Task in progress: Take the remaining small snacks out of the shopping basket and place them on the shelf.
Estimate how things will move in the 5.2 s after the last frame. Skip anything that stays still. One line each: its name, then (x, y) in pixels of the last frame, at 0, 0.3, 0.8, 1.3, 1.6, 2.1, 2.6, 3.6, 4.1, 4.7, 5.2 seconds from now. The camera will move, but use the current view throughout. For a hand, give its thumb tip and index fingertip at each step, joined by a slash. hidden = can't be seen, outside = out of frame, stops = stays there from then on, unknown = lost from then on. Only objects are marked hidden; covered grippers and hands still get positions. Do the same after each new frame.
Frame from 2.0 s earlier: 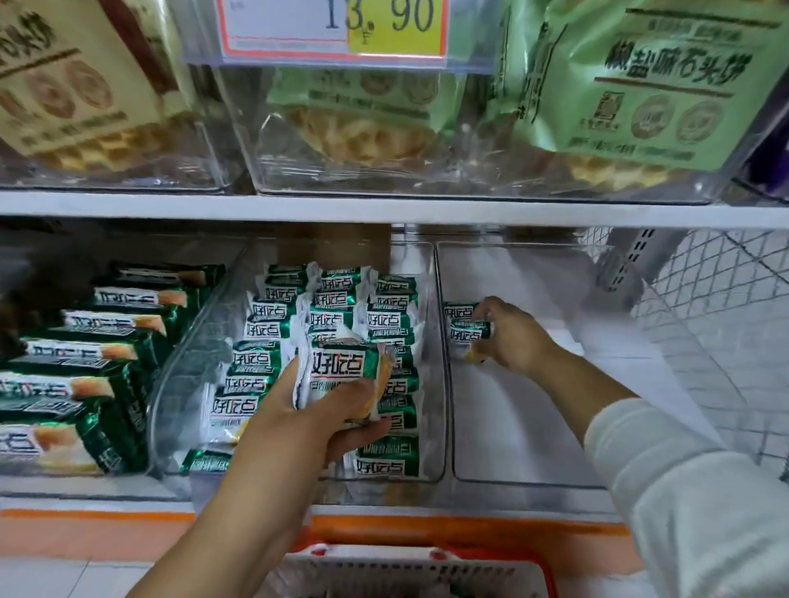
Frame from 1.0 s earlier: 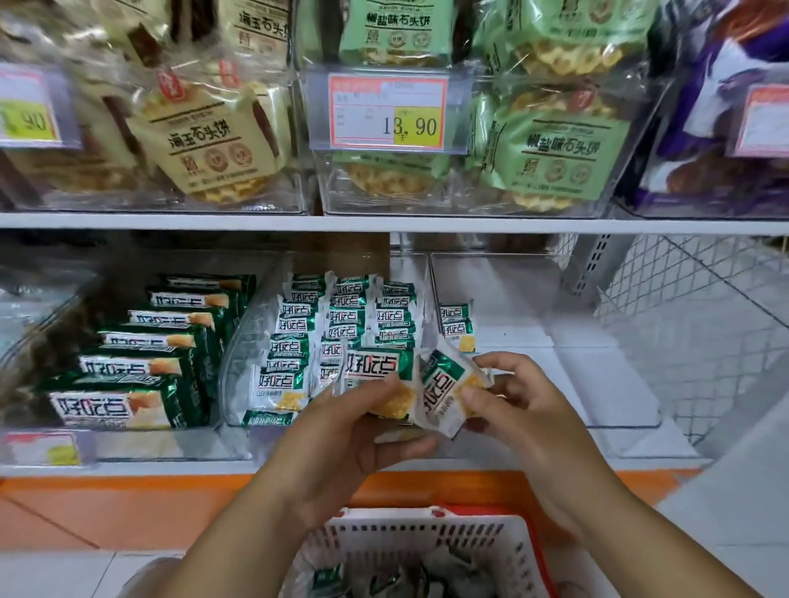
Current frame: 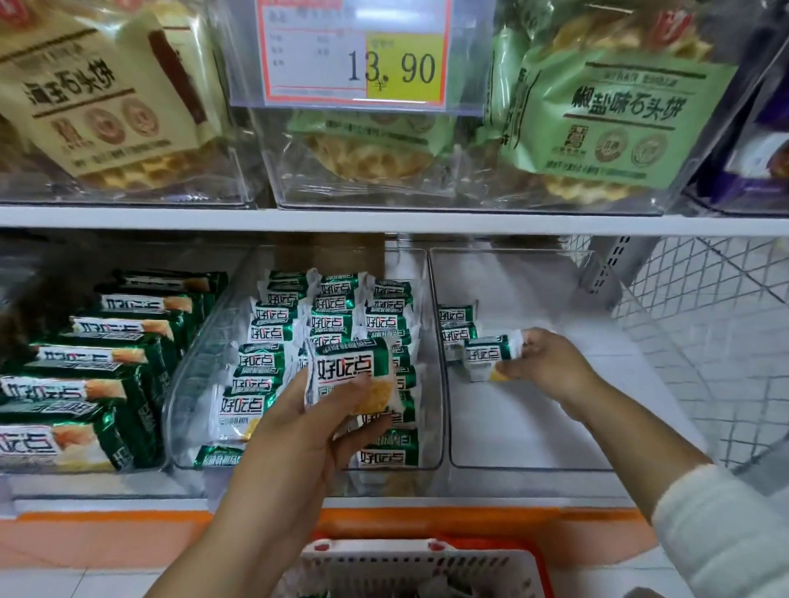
small green-white biscuit packet: (492, 356) (461, 354) stops
small green-white biscuit packet: (351, 374) (341, 371) (373, 378) (518, 321) (467, 377) stops
small green-white biscuit packet: hidden hidden hidden hidden hidden hidden hidden outside outside outside (492, 391)
small green-white biscuit packet: hidden hidden hidden hidden hidden hidden hidden outside outside (409, 578) (391, 428)
small green-white biscuit packet: hidden hidden hidden hidden hidden hidden hidden hidden outside (357, 526) (348, 373)
left hand: (361, 388)/(346, 368) (348, 387)/(344, 381) (374, 393)/(363, 407) (419, 442)/(422, 400) (421, 462)/(427, 427) (409, 469)/(417, 430) outside outside outside (421, 590)/(377, 503) (395, 421)/(352, 356)
right hand: (497, 374)/(501, 360) (462, 370)/(483, 344) (476, 322)/(479, 298) (518, 325)/(536, 318) (469, 390)/(479, 363) (486, 359)/(505, 325) outside outside outside outside/(458, 517) (486, 408)/(481, 373)

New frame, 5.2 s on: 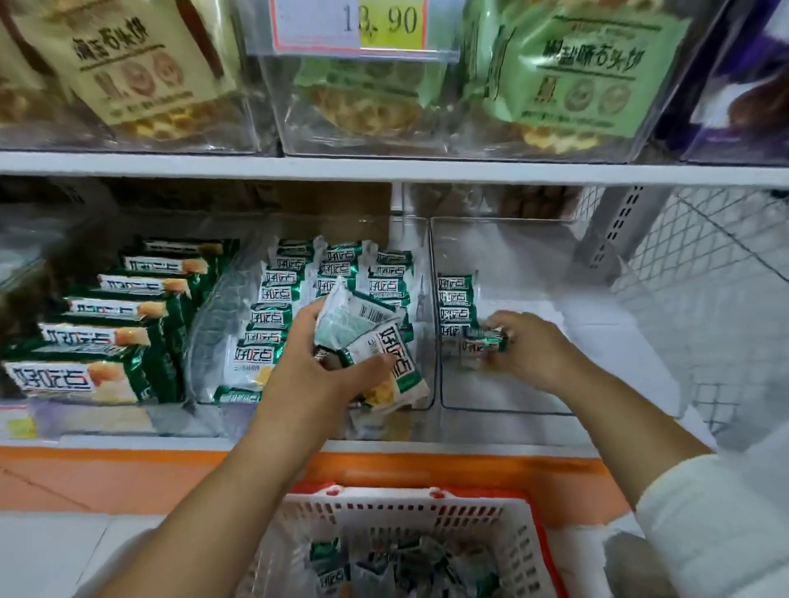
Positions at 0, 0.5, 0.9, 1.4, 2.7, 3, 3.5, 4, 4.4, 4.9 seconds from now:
small green-white biscuit packet: (483, 345) (463, 355) (462, 351) stops
small green-white biscuit packet: (387, 366) (384, 354) (406, 355) (503, 326) hidden hidden hidden hidden (463, 360) (463, 360)
small green-white biscuit packet: (349, 317) (347, 313) (364, 311) (367, 322) (423, 357) (442, 380) (446, 366) (457, 333) (474, 381) (470, 383)
left hand: (391, 359)/(353, 304) (390, 347)/(354, 303) (409, 355)/(384, 312) (378, 333)/(362, 310) (437, 377)/(415, 354) (443, 416)/(433, 331) (428, 367)/(429, 370) (424, 365)/(419, 339) (421, 414)/(419, 382) (411, 409)/(417, 364)
right hand: (479, 363)/(476, 332) (465, 360)/(480, 334) (445, 346)/(441, 339) (502, 340)/(501, 311) (426, 424)/(422, 354) (445, 399)/(439, 350) (447, 374)/(443, 355) (460, 356)/(467, 325) (477, 401)/(478, 362) (470, 397)/(484, 353)

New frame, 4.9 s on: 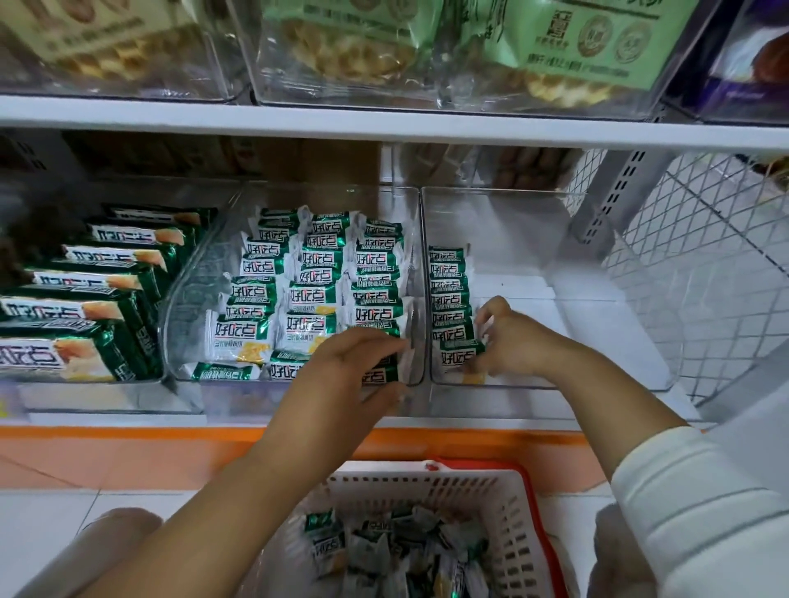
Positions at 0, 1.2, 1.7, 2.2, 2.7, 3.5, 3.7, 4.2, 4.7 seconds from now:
small green-white biscuit packet: hidden (410, 576) (359, 544) (396, 510) (449, 403) (511, 312) (498, 340) (463, 391) (461, 391)
small green-white biscuit packet: hidden outside outside (336, 509) (384, 444) (347, 356) (348, 353) (353, 346) (370, 348)
small green-white biscuit packet: hidden hidden hidden (326, 492) (343, 398) (297, 325) (298, 321) (308, 316) (324, 317)
left hand: (400, 387)/(406, 341) outside outside (360, 501)/(336, 475) (409, 414)/(370, 394) (341, 329)/(313, 318) (341, 325)/(312, 322) (344, 326)/(325, 321) (367, 337)/(351, 321)
right hand: (460, 374)/(475, 330) (400, 585)/(414, 574) (349, 552)/(360, 539) (389, 525)/(388, 509) (409, 473)/(441, 382) (500, 321)/(514, 308) (483, 356)/(485, 335) (480, 382)/(480, 333) (471, 337)/(477, 300)

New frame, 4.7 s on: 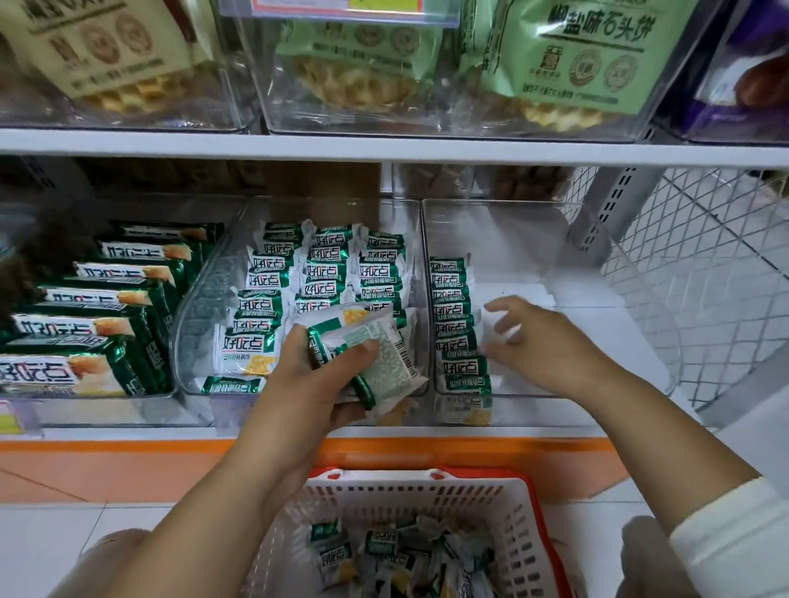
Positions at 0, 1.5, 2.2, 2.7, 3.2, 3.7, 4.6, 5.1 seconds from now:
small green-white biscuit packet: (377, 361) (452, 376) (502, 281) (491, 265) stops
small green-white biscuit packet: (332, 330) (384, 332) (358, 304) (375, 309) (420, 352) (531, 275) (496, 282) (496, 282)
left hand: (374, 349)/(357, 333) (436, 363)/(398, 314) (381, 314)/(363, 305) (390, 319)/(374, 301) (434, 363)/(431, 337) (447, 360)/(424, 289) (401, 414)/(409, 379) outside
right hand: (473, 346)/(479, 310) (446, 367)/(446, 328) (512, 292)/(509, 274) (490, 272)/(517, 243) (440, 349)/(434, 330) (536, 278)/(541, 275) (520, 260)/(520, 235) (430, 580)/(431, 563)

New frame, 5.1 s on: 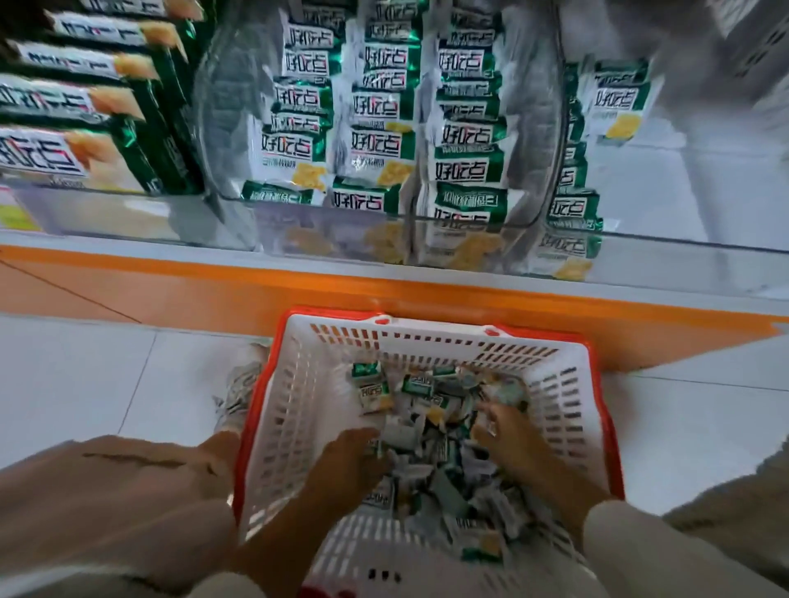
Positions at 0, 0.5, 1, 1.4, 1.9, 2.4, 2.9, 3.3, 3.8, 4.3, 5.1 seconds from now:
small green-white biscuit packet: hidden hidden (420, 424) (453, 393) (584, 370) (774, 123) (627, 122) (623, 122) hidden hidden (648, 98)
small green-white biscuit packet: hidden hidden (379, 467) (417, 388) (471, 350) (586, 191) (528, 44) (520, 76) (602, 65) (669, 97) (657, 97)
small green-white biscuit packet: hidden hidden hidden hidden hidden hidden hidden hidden hidden (536, 78) (528, 114)
left hand: (395, 462)/(385, 434) (381, 458)/(358, 429) (383, 474)/(365, 455) (409, 420)/(404, 382) (498, 346)/(488, 356) (660, 160)/(595, 184) outside/(522, 24) (546, 14)/(476, 53) (609, 44)/(613, 77) (633, 53)/(599, 25) (635, 98)/(565, 123)
right hand: (469, 421)/(469, 409) (402, 426)/(419, 390) (399, 442)/(405, 418) (421, 398)/(435, 371) (563, 362)/(583, 285) (703, 163)/(709, 116) (634, 138)/(638, 113) (616, 138)/(647, 95) (653, 56)/outside (647, 151)/(684, 41) (651, 112)/(645, 91)

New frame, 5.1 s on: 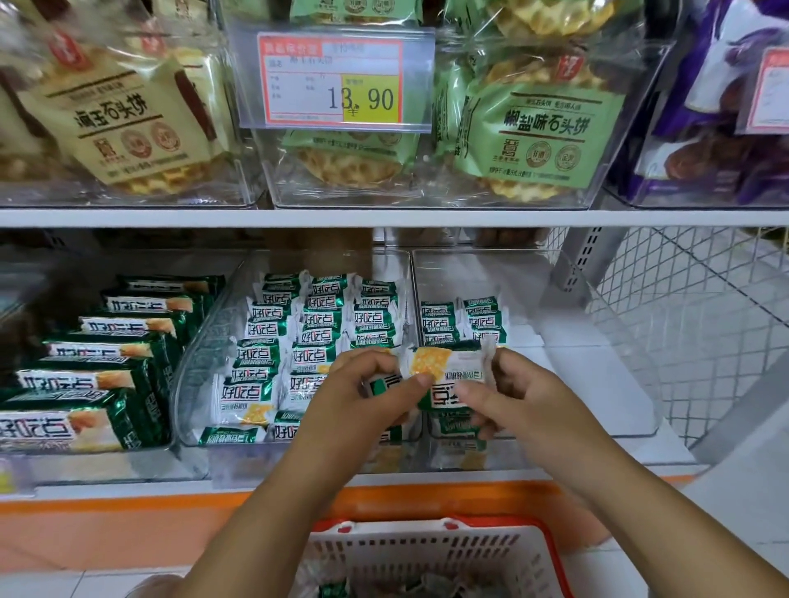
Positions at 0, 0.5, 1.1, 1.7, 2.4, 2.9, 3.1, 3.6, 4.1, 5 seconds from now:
small green-white biscuit packet: (450, 374) (455, 373) (498, 355) (490, 360) stops
small green-white biscuit packet: (385, 385) (390, 370) (377, 370) (373, 380) (378, 379) (422, 389) (459, 402) (517, 377) (491, 374) (514, 361)
left hand: (430, 384)/(416, 379) (438, 378)/(437, 364) (390, 372)/(360, 311) (388, 380)/(372, 340) (390, 379)/(375, 341) (412, 392)/(409, 369) (449, 411)/(442, 400) (441, 403)/(420, 333) (437, 406)/(419, 331) outside
right hand: (451, 380)/(448, 366) (445, 377)/(447, 357) (500, 364)/(505, 338) (495, 354)/(503, 335) (488, 367)/(496, 340) (432, 397)/(433, 386) (459, 407)/(460, 388) (520, 384)/(516, 363) (488, 368)/(489, 337) outside

